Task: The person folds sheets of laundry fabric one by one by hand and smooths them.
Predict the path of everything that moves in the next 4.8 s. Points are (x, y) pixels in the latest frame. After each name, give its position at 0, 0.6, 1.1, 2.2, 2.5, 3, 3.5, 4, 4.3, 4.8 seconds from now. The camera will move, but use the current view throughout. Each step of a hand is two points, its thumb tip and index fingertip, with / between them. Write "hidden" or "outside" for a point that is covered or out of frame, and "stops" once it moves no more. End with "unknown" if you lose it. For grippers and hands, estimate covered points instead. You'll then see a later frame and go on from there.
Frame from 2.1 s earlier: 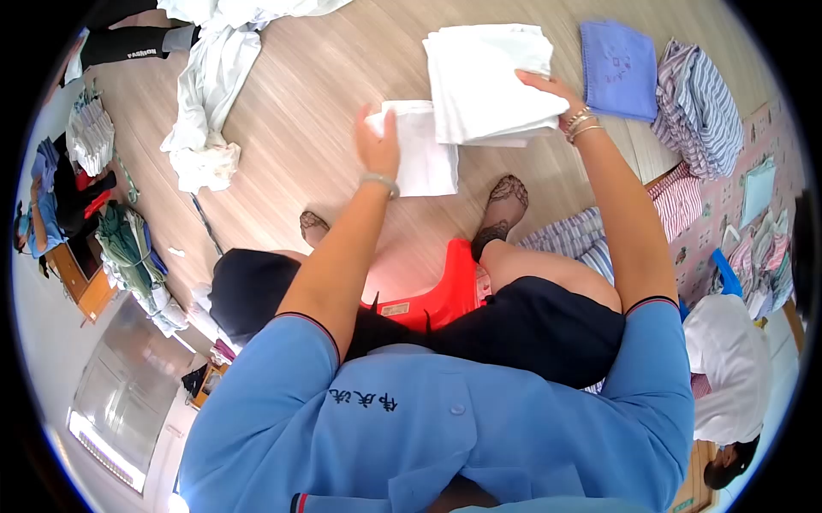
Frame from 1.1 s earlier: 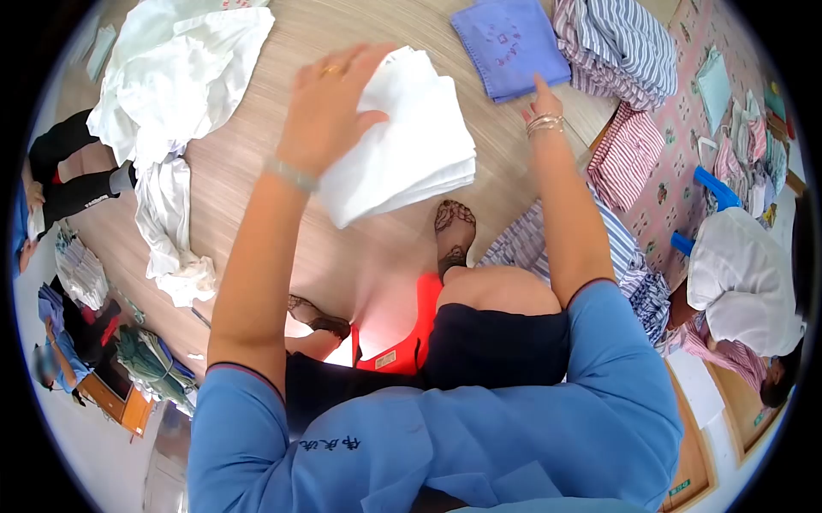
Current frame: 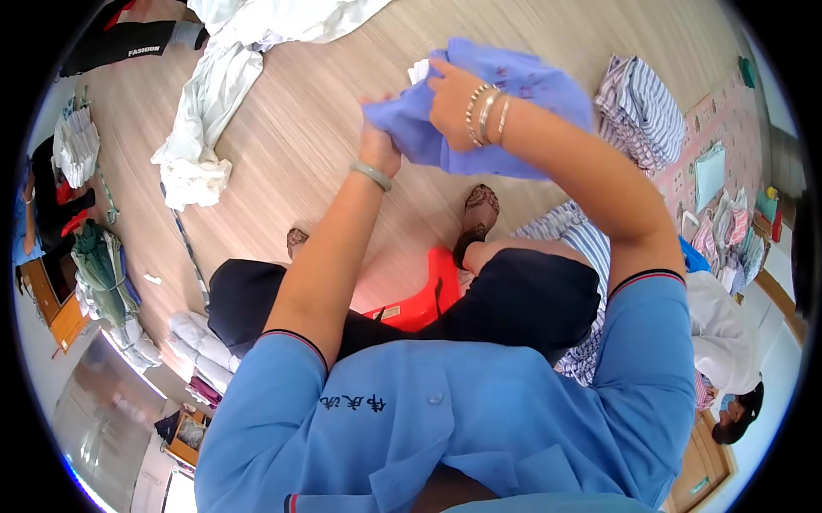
stack of folded white cloths: (419, 72) (419, 72) (444, 92) (133, 143) (124, 241) (121, 233) (111, 211) (117, 195) stops
folded purple embroidered cloth: (501, 109) (592, 126) (473, 124) (133, 118) (121, 232) (93, 221) (89, 214) (94, 195) stops
left hand: (371, 90)/(409, 86) (575, 128)/(594, 122) (402, 91)/(424, 103) (106, 175)/(124, 151) (116, 255)/(124, 237) (113, 226)/(120, 211) (107, 233)/(111, 219) (119, 201)/(101, 196) (117, 203)/(106, 188) (155, 156)/(146, 139)
right hand: (459, 122)/(463, 116) (584, 139)/(574, 130) (479, 121)/(479, 84) (121, 116)/(108, 101) (109, 221)/(96, 205) (88, 251)/(80, 234) (94, 238)/(88, 226) (111, 190)/(104, 188) (281, 120)/(281, 121) (355, 202)/(358, 203)

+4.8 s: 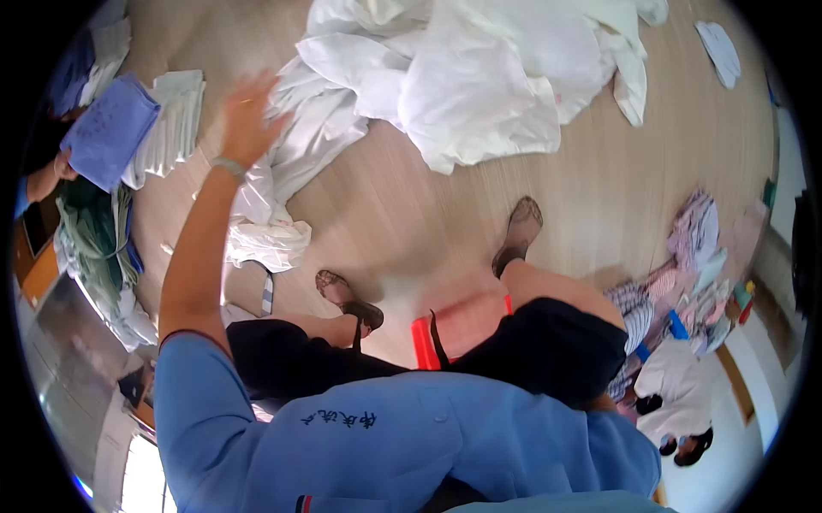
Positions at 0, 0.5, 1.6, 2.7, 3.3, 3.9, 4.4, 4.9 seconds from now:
white pillowcase: (478, 90) (478, 90) (551, 441) (452, 449) (469, 478) (471, 422) (459, 367) (480, 372)
left hand: (282, 108)/(274, 73) (288, 112)/(289, 110) (487, 478)/(522, 487) (290, 490)/(288, 489) (354, 512)/(357, 510) (318, 494)/(321, 484) (269, 416)/(274, 404) (337, 422)/(341, 404)
right hand: (497, 244)/(495, 244) (561, 236)/(561, 230) outside (625, 424)/(619, 422) (623, 441)/(619, 440) (669, 394)/(668, 375) (660, 291)/(654, 273) (620, 353)/(609, 341)

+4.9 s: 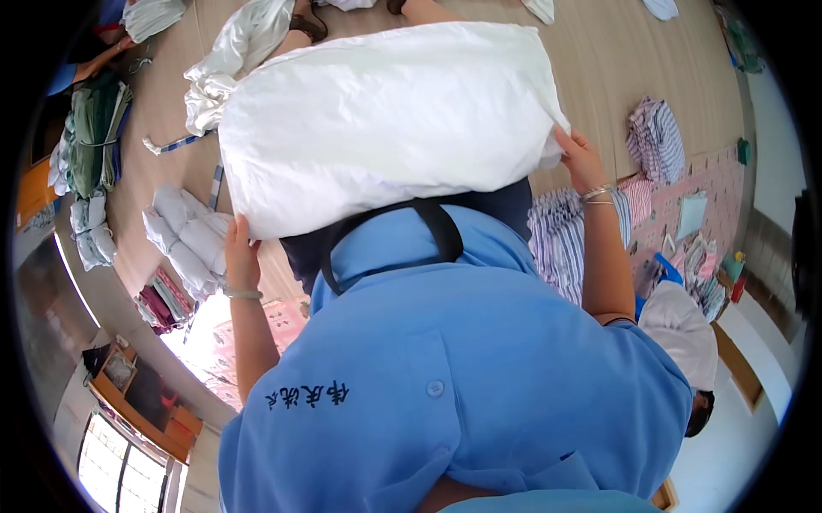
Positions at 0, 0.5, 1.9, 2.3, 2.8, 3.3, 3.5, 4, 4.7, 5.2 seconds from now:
white pillowcase: (392, 122) (379, 128) (344, 65) (367, 125) (371, 120) (343, 8) (364, 136) (367, 100) (364, 102) (358, 107)
left hand: (231, 207)/(245, 199) (226, 227)/(231, 226) (272, 178)/(286, 180) (296, 175)/(283, 157) (279, 168)/(277, 165) (189, 137)/(198, 115) (275, 216)/(293, 195) (268, 124)/(279, 136) (313, 122)/(275, 98) (386, 144)/(401, 96)
right hand: (565, 117)/(551, 120) (571, 109)/(571, 112) (478, 100)/(469, 101) (476, 118)/(477, 130) (476, 104)/(471, 106) outside (496, 124)/(470, 122) (463, 70)/(455, 79) (426, 76)/(430, 48) (461, 58)/(459, 55)

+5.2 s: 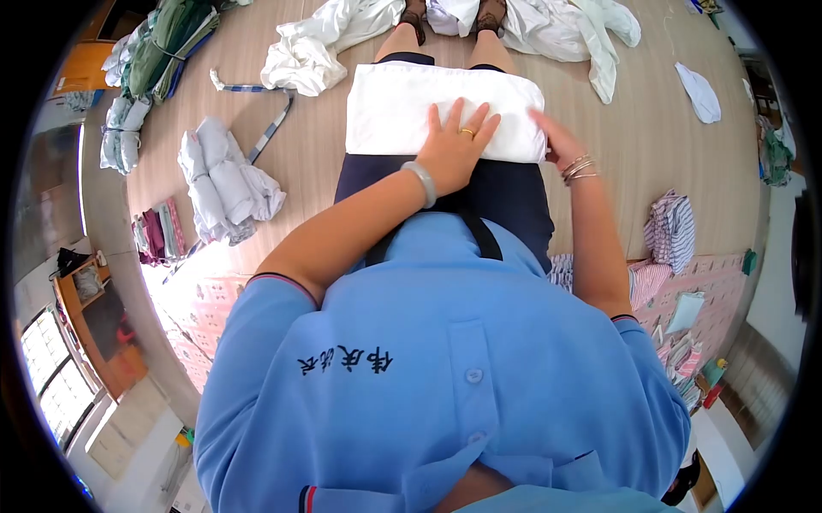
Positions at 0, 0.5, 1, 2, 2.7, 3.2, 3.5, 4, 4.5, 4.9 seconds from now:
white pillowcase: (444, 112) (432, 35) (397, 134) (388, 104) outside outside (277, 0) stops
white pillowcase with red mark: hidden hidden hidden hidden hidden (371, 6) (371, 6) outside (371, 9) (416, 26)
left hand: (465, 147)/(493, 111) (390, 46)/(404, 40) (356, 167)/(380, 157) (329, 90)/(335, 43) (293, 1)/outside outside (300, 13)/(293, 14) outside (320, 5)/outside (374, 4)/outside
right hand: (542, 101)/(538, 100) (476, 64)/(475, 19) (442, 148)/(419, 143) (398, 83)/(396, 42) outside (400, 10)/(398, 15) (394, 5)/(394, 8) outside outside (418, 21)/outside

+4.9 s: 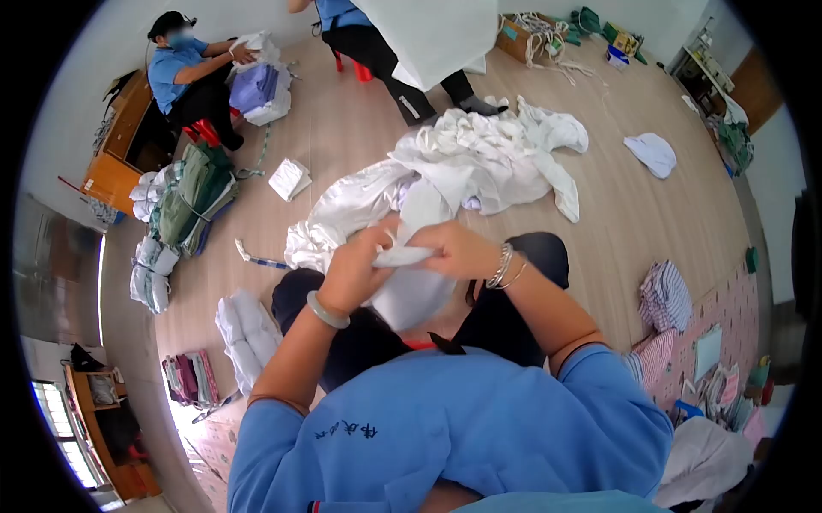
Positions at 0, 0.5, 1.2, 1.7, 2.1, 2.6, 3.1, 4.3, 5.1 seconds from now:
white pillowcase with red mark: (414, 256) (446, 330) (362, 196) (377, 210) (402, 258) (401, 356) (414, 387) (425, 332) (398, 311)
left hand: (387, 253)/(399, 234) (350, 346)/(360, 336) (144, 142)/(142, 134) (158, 297)/(158, 277) (251, 362)/(254, 350) (213, 409)/(216, 400) (167, 390)/(174, 381) (288, 371)/(295, 365) (324, 365)/(347, 378)
right hand: (416, 267)/(411, 248) (515, 366)/(520, 356) (578, 71)/(575, 61) (665, 215)/(660, 194) (600, 301)/(588, 293) (644, 349)/(637, 341) (697, 296)/(690, 288) (580, 314)/(572, 312) (407, 233)/(411, 228)

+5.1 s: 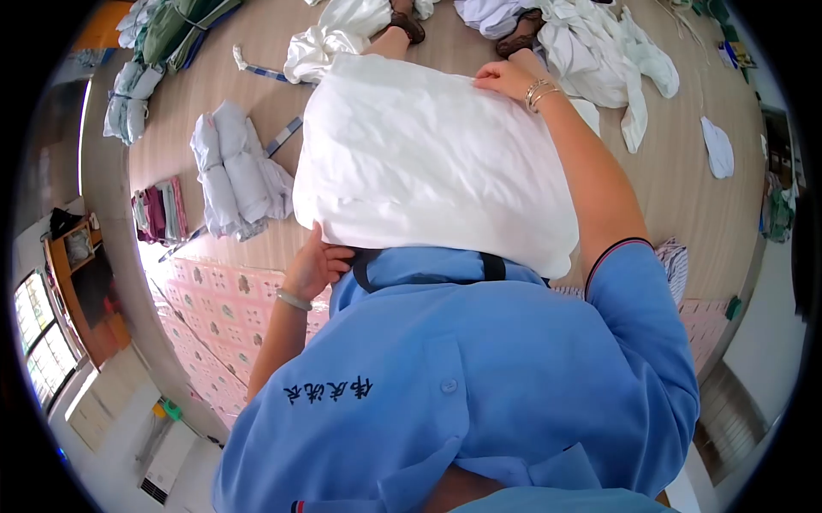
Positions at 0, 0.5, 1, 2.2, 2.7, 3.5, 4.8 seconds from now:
white pillowcase with red mark: (434, 167) (437, 154) (546, 90) (473, 65) (453, 175) (469, 162) (472, 156)
left hand: (315, 217)/(342, 238) (366, 193)/(372, 187) (324, 18)/(361, 7) (336, 122)/(330, 136) (335, 160)/(349, 163) (353, 86)/(358, 77) (351, 91)/(339, 79)

